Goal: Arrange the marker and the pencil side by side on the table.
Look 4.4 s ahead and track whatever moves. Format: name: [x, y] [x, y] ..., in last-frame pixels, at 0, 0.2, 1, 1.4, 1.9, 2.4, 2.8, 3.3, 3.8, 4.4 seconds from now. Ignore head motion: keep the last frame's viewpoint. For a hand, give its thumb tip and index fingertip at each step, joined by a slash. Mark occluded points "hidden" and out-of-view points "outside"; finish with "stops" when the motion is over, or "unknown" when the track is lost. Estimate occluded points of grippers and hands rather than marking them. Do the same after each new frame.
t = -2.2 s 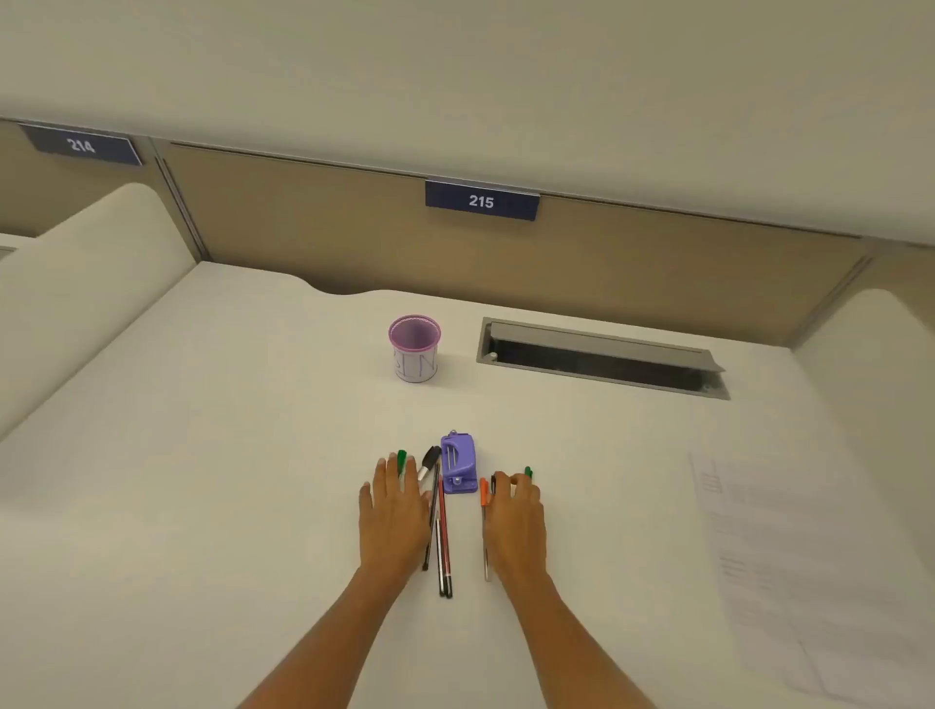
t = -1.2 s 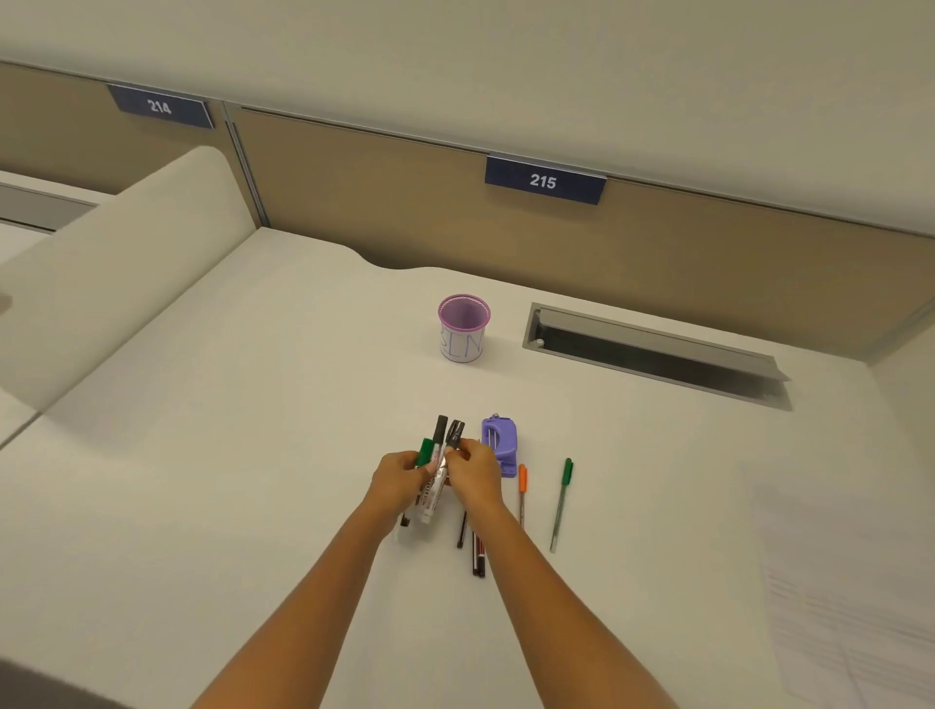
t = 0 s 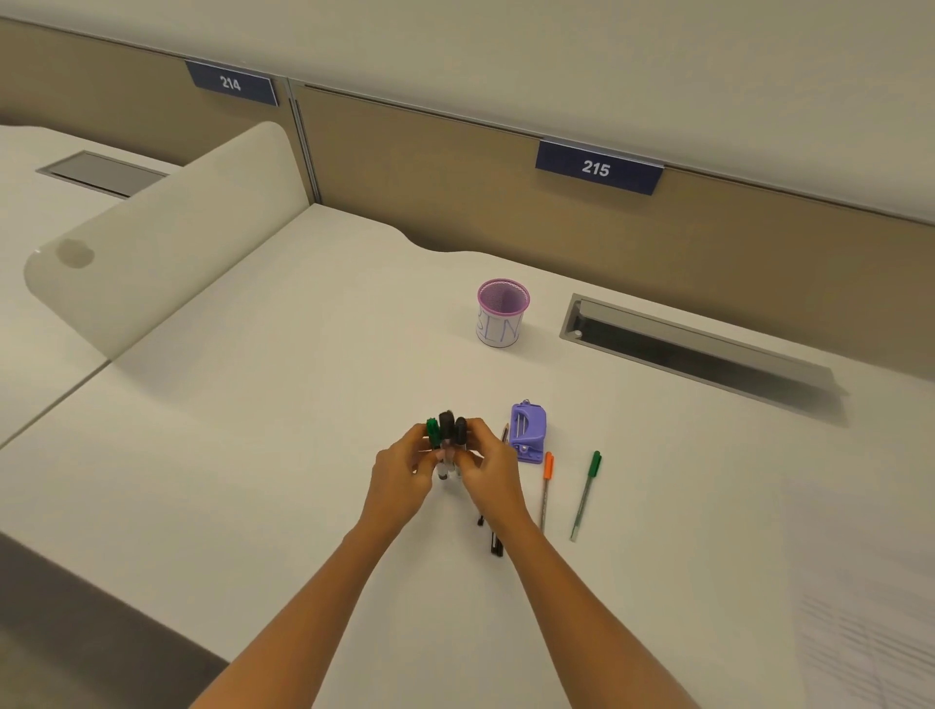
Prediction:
bunch of three white markers: [446, 443] [453, 444] [408, 427] [324, 408] [294, 391] [300, 390] [299, 392] [282, 380] [292, 385] [292, 385]
left hand: [435, 452]/[440, 431] [441, 456]/[449, 434] [398, 439]/[394, 426] [316, 401]/[315, 397] [288, 381]/[282, 379] [284, 376]/[294, 365] [283, 382]/[282, 378] [338, 374]/[335, 363] [517, 477]/[510, 473] [543, 494]/[538, 492]
right hand: [451, 444]/[449, 427] [454, 448]/[448, 432] [405, 432]/[420, 417] [317, 403]/[326, 396] [280, 381]/[297, 383] [301, 380]/[308, 383] [296, 386]/[298, 389] [384, 398]/[396, 393] [569, 479]/[582, 477] [566, 507]/[570, 494]

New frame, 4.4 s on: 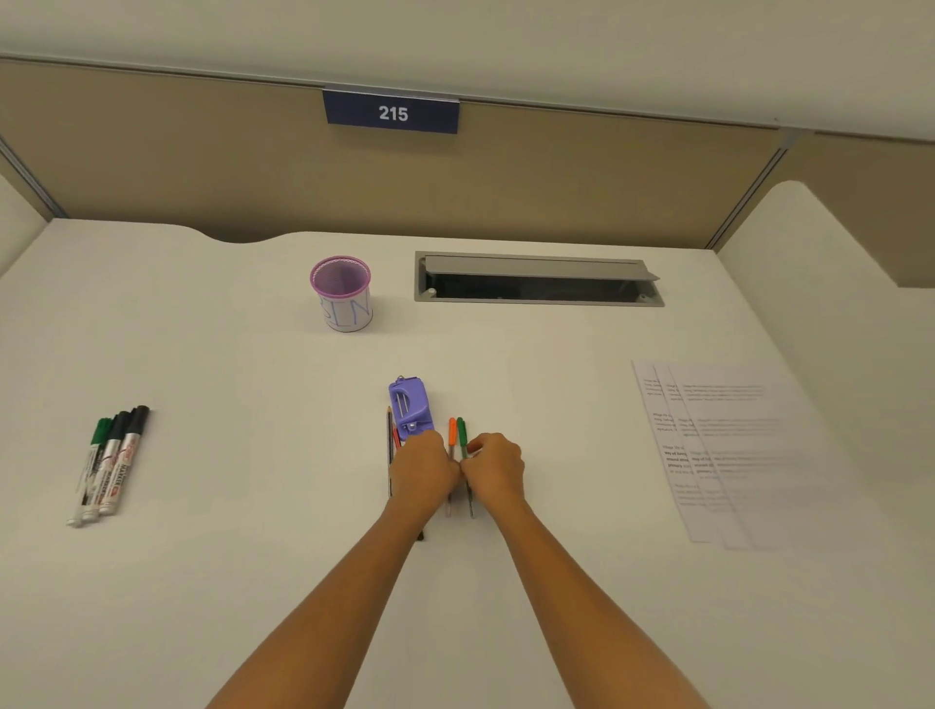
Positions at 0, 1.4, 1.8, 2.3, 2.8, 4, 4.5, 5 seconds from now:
orange and green capped pens: [459, 455] [296, 461] [222, 463] [141, 450] [125, 459] stops
bunch of pencils: [393, 439] [393, 439] [393, 439] [393, 439] [393, 439] [382, 461] [389, 475] [373, 465]
left hand: [443, 462]/[439, 463] [278, 475]/[291, 456] [199, 467]/[216, 453] [112, 470]/[130, 456] [52, 471]/[76, 464] [333, 473]/[344, 467] [363, 464]/[382, 456] [368, 438]/[361, 439]
right hand: [469, 464]/[470, 450] [294, 474]/[291, 461] [220, 468]/[228, 458] [148, 464]/[165, 453] [142, 452]/[159, 444] [396, 441]/[395, 452] [392, 453]/[391, 454] [377, 442]/[375, 433]

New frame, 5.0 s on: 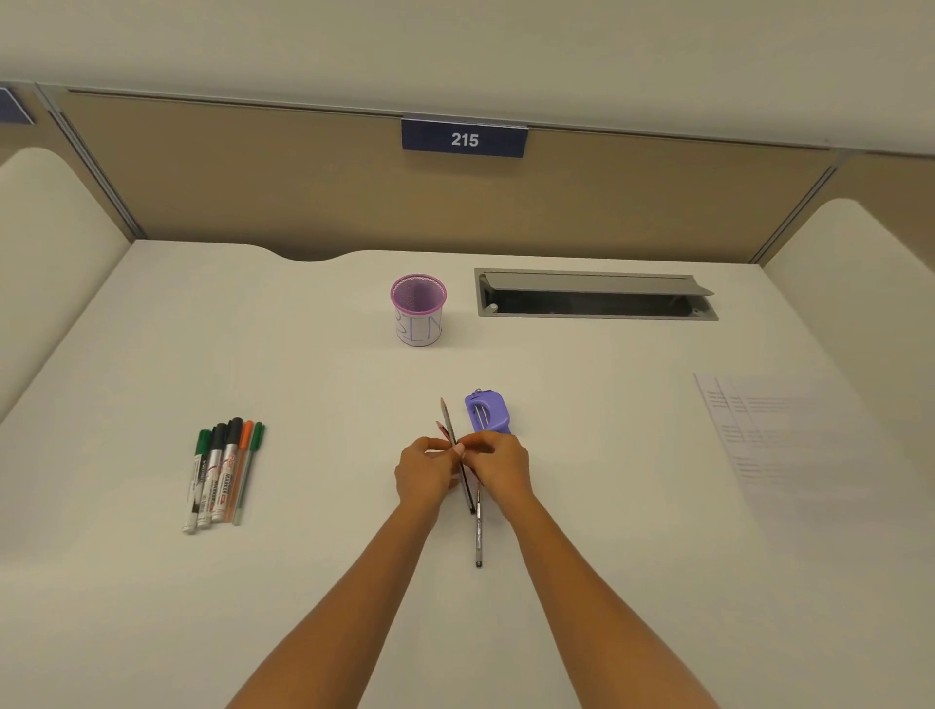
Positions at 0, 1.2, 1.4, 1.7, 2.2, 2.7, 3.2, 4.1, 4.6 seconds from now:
bunch of pencils: [465, 475] [412, 448] [403, 442] [394, 436] [373, 448] [358, 447] [301, 469] [289, 472] [286, 473]
left hand: [459, 449]/[450, 450] [404, 432]/[402, 424] [394, 431]/[395, 421] [383, 440]/[387, 426] [354, 454]/[351, 436] [331, 446]/[328, 433] [261, 467]/[266, 459] [170, 478]/[184, 476] [169, 482]/[179, 485]
right hand: [466, 453]/[462, 445] [417, 453]/[419, 451] [403, 454]/[397, 447] [397, 448]/[384, 437] [368, 453]/[359, 440] [342, 457]/[342, 446] [281, 477]/[285, 483] [270, 467]/[269, 472] [274, 467]/[276, 469]

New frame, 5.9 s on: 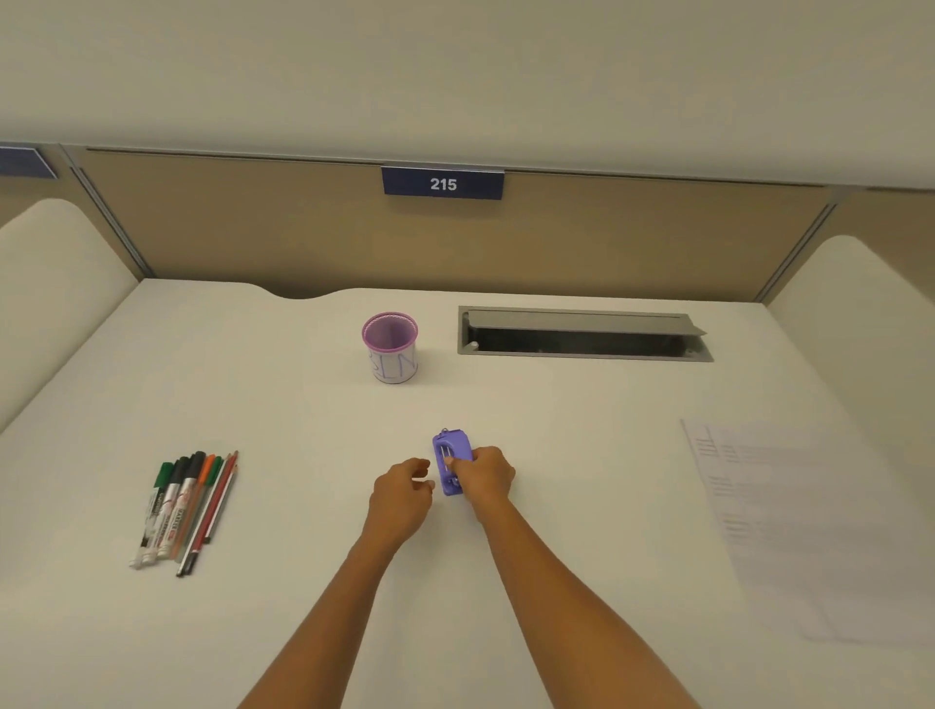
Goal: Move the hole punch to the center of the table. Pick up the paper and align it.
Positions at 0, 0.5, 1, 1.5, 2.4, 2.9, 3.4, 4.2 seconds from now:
purple hole punch: [453, 459] [526, 429] [545, 387] [542, 364] stops
stack of printed paper sheets: [804, 526] [804, 526] [804, 526] [804, 526] [786, 538] [761, 533] [737, 536] [584, 411]
left hand: [425, 479]/[424, 461] [505, 417]/[490, 419] [534, 377]/[515, 380] [530, 358]/[516, 370] [676, 464]/[649, 459] [731, 488]/[710, 488] [701, 483]/[689, 473] [554, 415]/[560, 388]
right hand: [449, 458]/[460, 469] [528, 427]/[528, 425] [557, 378]/[568, 386] [552, 354]/[565, 354] [862, 502]/[926, 534] [821, 490]/[870, 513] [780, 510]/[809, 516] [653, 432]/[649, 404]

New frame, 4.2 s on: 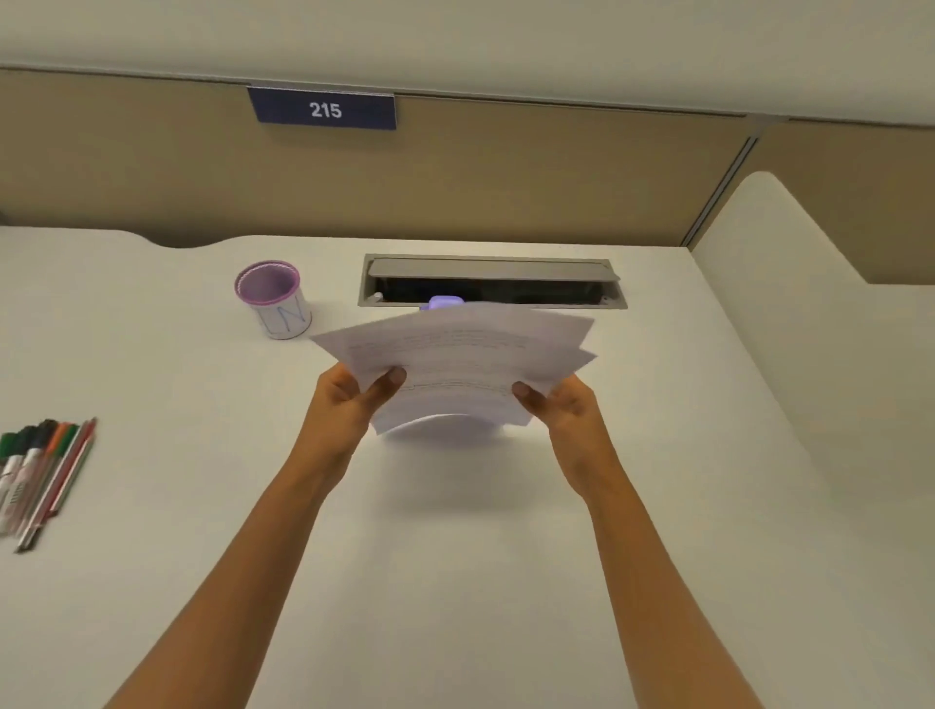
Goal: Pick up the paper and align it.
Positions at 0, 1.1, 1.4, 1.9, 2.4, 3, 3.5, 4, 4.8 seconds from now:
stack of printed paper sheets: [456, 363] [406, 270] [441, 289] [441, 418] [408, 308] [477, 281] [458, 381] [398, 264] [456, 401]
left hand: [399, 368]/[402, 339] [380, 335]/[379, 316] [329, 314]/[326, 291] [337, 409]/[352, 394] [318, 352]/[332, 337] [359, 351]/[362, 323] [405, 375]/[419, 361] [359, 309]/[365, 283] [349, 414]/[359, 396]
right hand: [510, 383]/[513, 353] [487, 361]/[493, 331] [544, 349]/[539, 325] [512, 419]/[508, 400] [549, 349]/[558, 326] [503, 343]/[495, 329] [478, 402]/[476, 381] [525, 381]/[528, 348] [535, 422]/[532, 403]

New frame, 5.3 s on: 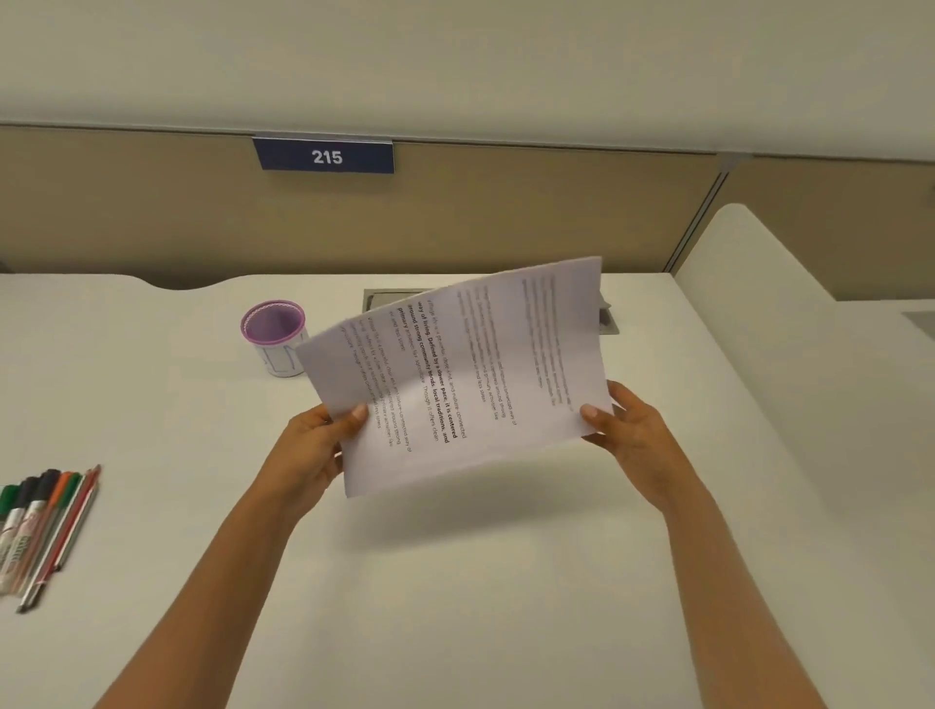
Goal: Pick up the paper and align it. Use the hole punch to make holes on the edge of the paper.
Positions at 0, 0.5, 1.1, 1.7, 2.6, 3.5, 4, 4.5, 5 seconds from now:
purple hole punch: [444, 342] [444, 342] [444, 342] [447, 355] [425, 443] [423, 460] [413, 470] [415, 474] [423, 476]
stack of printed paper sheets: [465, 374] [520, 398] [590, 446] [522, 473] [495, 493] [487, 489] [489, 482] [487, 489] [487, 497]
left hand: [363, 408]/[375, 398] [452, 459]/[454, 448] [431, 385]/[429, 378] [439, 355]/[426, 355] [425, 445]/[415, 454] [427, 462]/[415, 471] [425, 466]/[404, 487] [404, 439]/[383, 451] [415, 423]/[390, 408]
right hand: [586, 405]/[579, 380] [553, 433]/[547, 419] [600, 473]/[602, 457] [546, 486]/[543, 471] [526, 494]/[521, 482] [521, 490]/[514, 476] [516, 485]/[512, 478] [515, 491]/[508, 484] [514, 495]/[509, 489]

